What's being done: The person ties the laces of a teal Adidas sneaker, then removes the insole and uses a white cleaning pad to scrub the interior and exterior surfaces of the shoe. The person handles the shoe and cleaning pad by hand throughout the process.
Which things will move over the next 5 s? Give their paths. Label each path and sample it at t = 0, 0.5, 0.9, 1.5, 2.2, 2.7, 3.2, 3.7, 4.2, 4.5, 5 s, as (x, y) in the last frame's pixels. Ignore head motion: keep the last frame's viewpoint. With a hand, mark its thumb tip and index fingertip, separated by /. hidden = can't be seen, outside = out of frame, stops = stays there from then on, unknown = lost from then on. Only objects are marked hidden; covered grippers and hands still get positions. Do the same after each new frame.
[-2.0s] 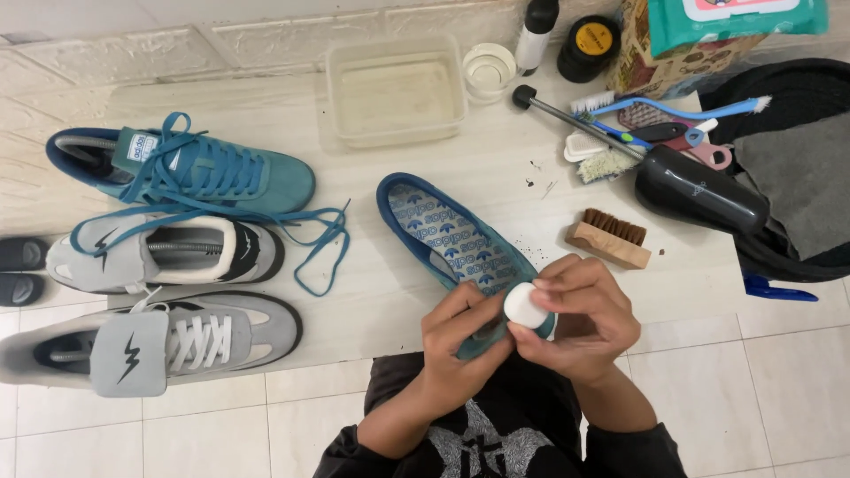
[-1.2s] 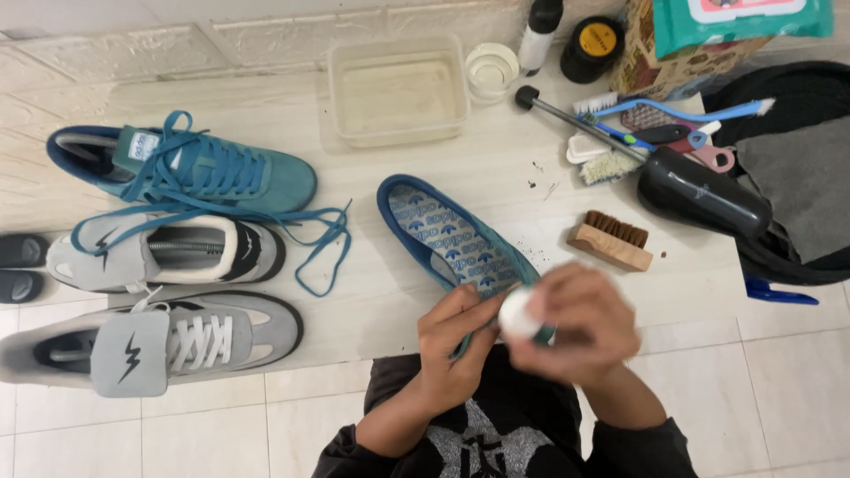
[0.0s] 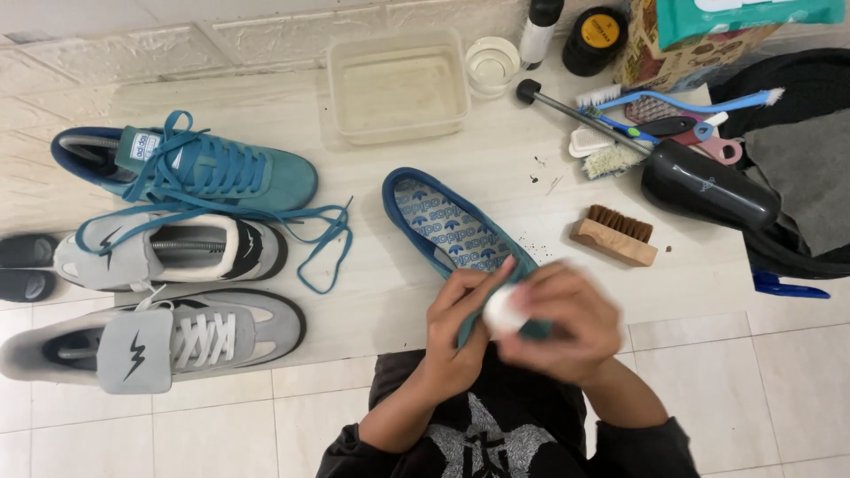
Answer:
unlaced teal Adidas sneaker: (462, 250) (461, 251) (464, 250) (447, 271) (449, 291) (451, 287) (460, 283) (462, 286) (460, 288) stops
round white cleaning pad: (505, 311) (519, 303) (527, 299) (535, 285) (539, 253) (539, 228) (541, 261) (538, 286) (532, 271) (534, 274) (510, 302)
left hand: (496, 313)/(506, 268) (491, 309)/(504, 281) (473, 290)/(498, 259) (479, 308)/(461, 295) (538, 349)/(516, 283) (511, 289)/(503, 284) (507, 269)/(498, 294) (497, 287)/(476, 280) (469, 301)/(464, 274) (473, 306)/(461, 276) (468, 311)/(456, 281)
right hand: (493, 332)/(515, 305) (505, 314)/(534, 295) (510, 314)/(529, 281) (521, 292)/(541, 278) (529, 262)/(548, 246) (529, 236)/(549, 219) (532, 266)/(553, 252) (523, 292)/(543, 278) (518, 281)/(539, 264) (519, 284)/(542, 268) (497, 309)/(522, 291)

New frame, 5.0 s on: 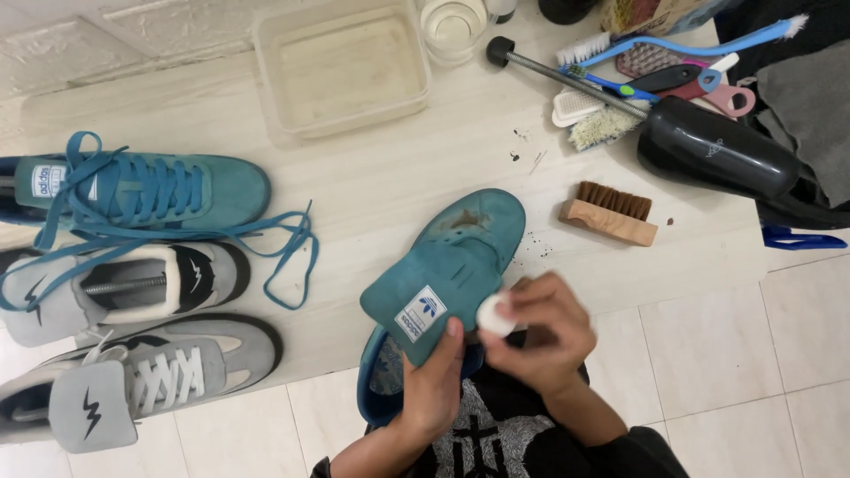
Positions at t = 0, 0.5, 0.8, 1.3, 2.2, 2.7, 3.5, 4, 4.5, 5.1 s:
round white cleaning pad: (497, 316) (496, 319) (495, 324) (492, 331) (520, 290) (525, 284) (513, 266) (546, 295) (541, 293) (547, 302)
left hand: (454, 322)/(441, 286) (460, 327)/(448, 293) (454, 329)/(443, 293) (459, 333)/(442, 295) (458, 333)/(437, 287) (456, 329)/(475, 368) (498, 365)/(506, 383) (486, 374)/(508, 369) (494, 360)/(518, 358) (486, 344)/(484, 351)
right hand: (483, 324)/(509, 304) (488, 326)/(515, 307) (481, 337)/(506, 315) (486, 340)/(516, 318) (515, 306)/(525, 283) (516, 296)/(530, 276) (505, 278)/(519, 259) (528, 300)/(525, 290) (506, 295)/(505, 280) (512, 287)/(503, 290)

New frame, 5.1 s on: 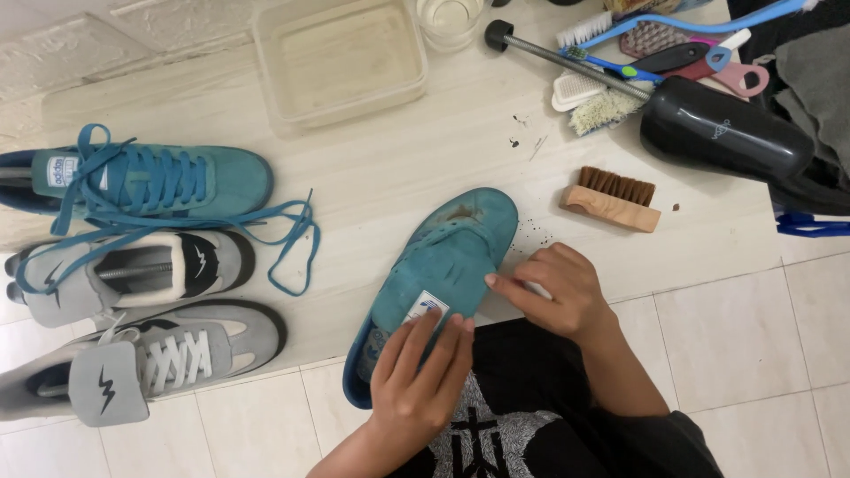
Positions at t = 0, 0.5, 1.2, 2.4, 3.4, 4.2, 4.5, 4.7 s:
round white cleaning pad: (537, 288) (505, 300) (483, 295) (466, 315) (474, 294) (474, 316) (471, 314) (483, 299)
left hand: (471, 329)/(469, 336) (458, 353)/(451, 365) (429, 336)/(408, 352) (429, 333)/(415, 363) (428, 338)/(410, 373) (421, 348)/(414, 374) (421, 351)/(419, 367) (423, 350)/(411, 379)
right hand: (501, 273)/(492, 276) (495, 317)/(498, 298) (472, 306)/(485, 294) (454, 335)/(469, 319) (462, 309)/(476, 296) (458, 332)/(474, 318) (455, 332)/(469, 321) (471, 309)/(488, 292)

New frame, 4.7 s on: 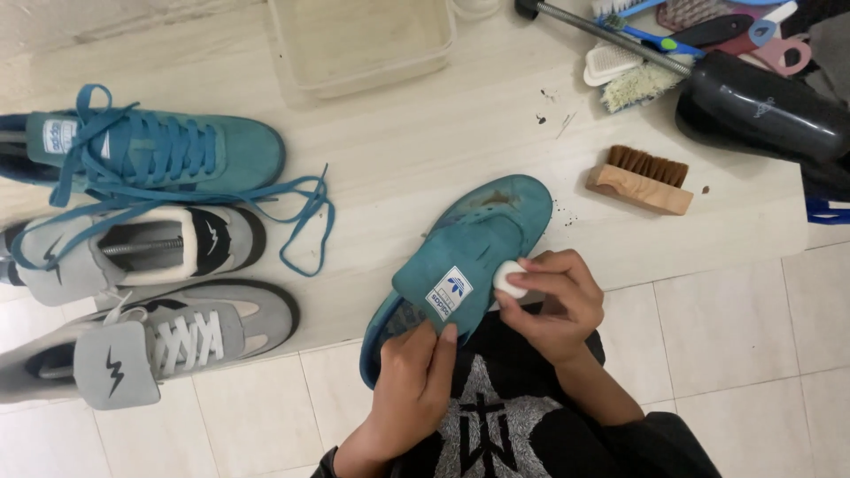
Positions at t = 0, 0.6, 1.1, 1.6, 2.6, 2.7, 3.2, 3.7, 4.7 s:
round white cleaning pad: (510, 279) (533, 280) (504, 306) (519, 299) (493, 334) (469, 348) (497, 313) (515, 297) (567, 230)
left hand: (449, 330)/(436, 359) (464, 306)/(464, 276) (425, 332)/(461, 301) (419, 329)/(473, 281) (440, 344)/(489, 312) (435, 342)/(490, 330) (428, 335)/(471, 292) (428, 335)/(466, 288) (411, 324)/(450, 270)
right hand: (497, 289)/(516, 272) (514, 292)/(536, 271) (489, 313)/(511, 294) (494, 313)/(519, 297) (482, 333)/(505, 313) (459, 374)/(477, 338) (476, 332)/(500, 311) (486, 318)/(510, 308) (553, 237)/(576, 232)

